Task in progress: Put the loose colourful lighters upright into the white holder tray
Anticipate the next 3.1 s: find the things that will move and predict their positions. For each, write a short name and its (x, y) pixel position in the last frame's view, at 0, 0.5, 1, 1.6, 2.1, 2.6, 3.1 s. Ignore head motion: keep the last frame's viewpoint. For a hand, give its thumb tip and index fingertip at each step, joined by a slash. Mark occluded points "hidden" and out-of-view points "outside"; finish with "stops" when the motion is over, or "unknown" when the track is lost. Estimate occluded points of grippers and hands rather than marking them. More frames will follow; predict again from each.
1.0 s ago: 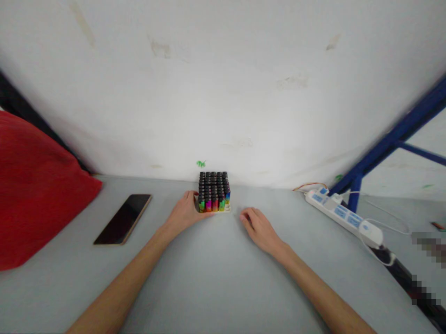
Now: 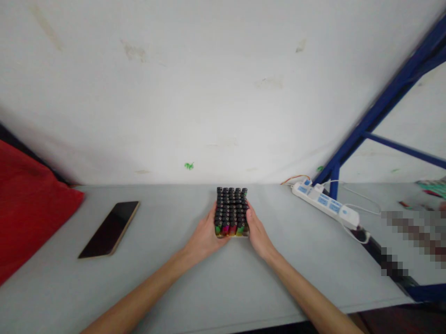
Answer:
bunch of colourful lighters: hidden hidden hidden hidden hidden (232, 194) (247, 197)
left hand: (230, 234)/(224, 197) (217, 190)/(217, 181) (216, 189)/(222, 184) (211, 196)/(213, 190) (217, 204)/(218, 197) (218, 205)/(221, 198) (230, 231)/(226, 198)
right hand: (248, 208)/(241, 197) (251, 181)/(236, 184) (248, 183)/(232, 188) (257, 187)/(250, 192) (248, 193)/(247, 201) (216, 189)/(221, 187) (236, 182)/(240, 188)

